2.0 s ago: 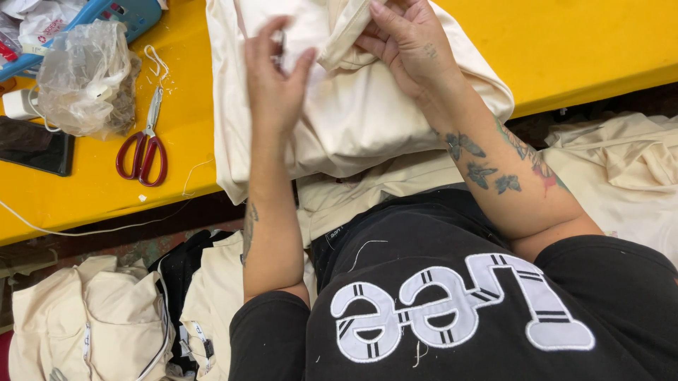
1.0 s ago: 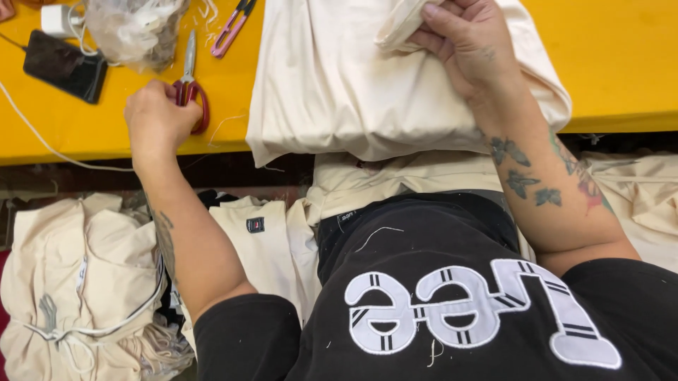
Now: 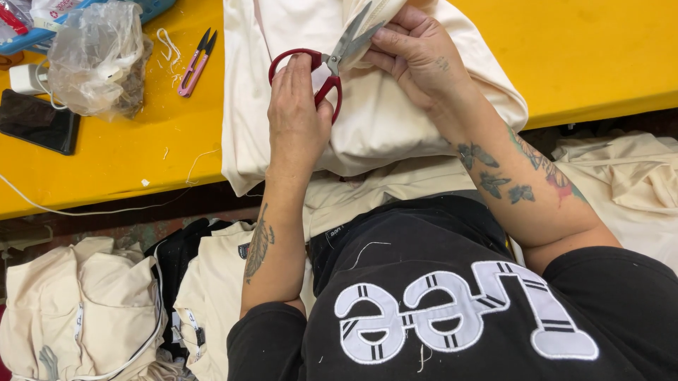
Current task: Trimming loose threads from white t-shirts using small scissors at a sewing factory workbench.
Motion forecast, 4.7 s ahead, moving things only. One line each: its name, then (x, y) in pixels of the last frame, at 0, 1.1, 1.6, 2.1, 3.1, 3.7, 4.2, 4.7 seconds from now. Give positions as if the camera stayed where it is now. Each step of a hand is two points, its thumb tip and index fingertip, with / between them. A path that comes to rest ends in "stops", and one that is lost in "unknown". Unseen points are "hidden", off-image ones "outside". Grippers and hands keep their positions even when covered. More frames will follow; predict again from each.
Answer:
red-handled scissors: (326, 66) (333, 64) (339, 54) (340, 56) (124, 138) stops
left hand: (319, 101)/(308, 58) (315, 97)/(317, 61) (322, 90)/(322, 49) (323, 92)/(323, 57) (172, 72)/(166, 65) outside (311, 35)/(306, 19) (295, 59)/(288, 46)
right hand: (372, 35)/(369, 16) (385, 12)/outside (378, 20)/(373, 4) outside (411, 3)/outside (373, 8)/(363, 3) (365, 2)/(351, 9) unknown

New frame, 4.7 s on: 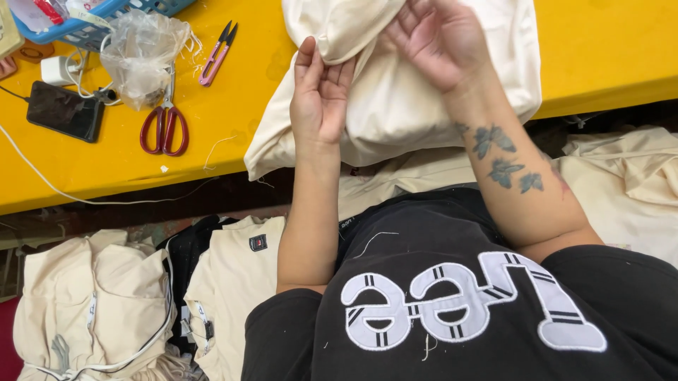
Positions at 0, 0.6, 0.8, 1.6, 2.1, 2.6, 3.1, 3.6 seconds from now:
pink thread snips: (217, 55) (217, 55) (226, 52) (339, 58) (344, 53) (343, 56) (345, 54) (349, 51)
cream FUBU t-shirt: (392, 90) (382, 90) (387, 93) (403, 80) stops
left hand: (317, 53)/(311, 41) (210, 60)/(201, 44) (223, 69)/(216, 55) (337, 79)/(326, 39) (337, 72)/(333, 39) (339, 76)/(329, 41) (336, 73)/(333, 41) (341, 71)/(339, 37)

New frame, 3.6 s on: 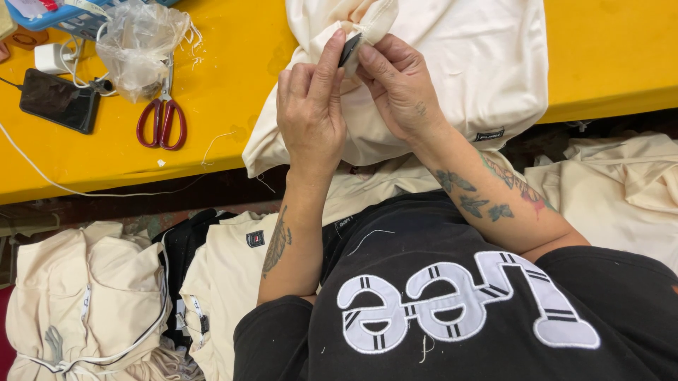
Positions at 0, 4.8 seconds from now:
pink thread snips: (346, 51) outside
cream FUBU t-shirt: (403, 79) (426, 49)
left hand: (338, 71)/(336, 36) outside
right hand: (363, 51)/(356, 42) outside

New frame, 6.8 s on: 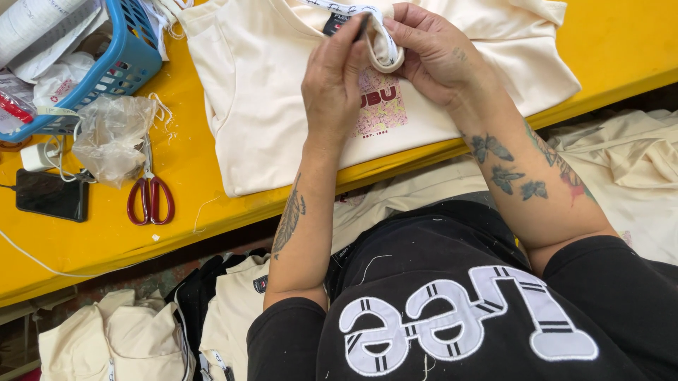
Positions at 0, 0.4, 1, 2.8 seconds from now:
pink thread snips: (361, 29) (366, 35) hidden (184, 14)
cream FUBU t-shirt: (381, 93) (382, 93) (366, 98) (370, 83)
left hand: (362, 49)/(358, 17) (359, 51)/(357, 21) (293, 308)/(332, 337) (185, 43)/(182, 16)
right hand: (385, 23)/(384, 24) (385, 21)/(383, 24) (363, 42)/(364, 47) unknown

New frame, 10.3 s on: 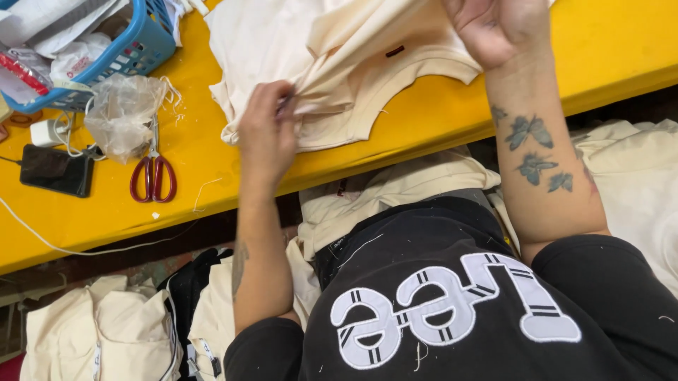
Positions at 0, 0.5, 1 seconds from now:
pink thread snips: (284, 104) (200, 136) (198, 155)
left hand: (294, 101)/(297, 94) (199, 140)/(185, 133) (171, 178)/(154, 175)

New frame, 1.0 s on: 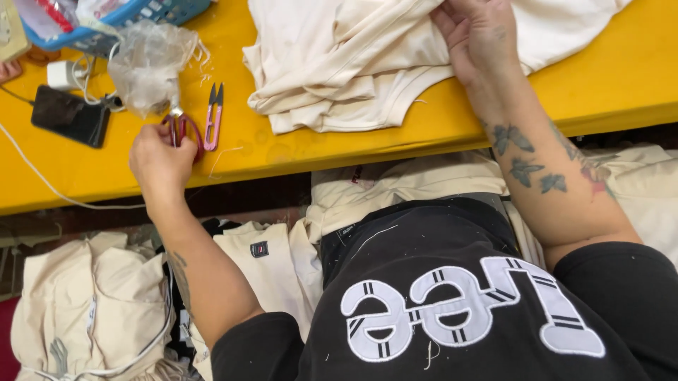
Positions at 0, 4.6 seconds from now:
red-handled scissors: (178, 123) (190, 94)
cream FUBU t-shirt: (392, 53) outside
left hand: (183, 137)/(166, 132) outside
right hand: outside outside/(670, 44)

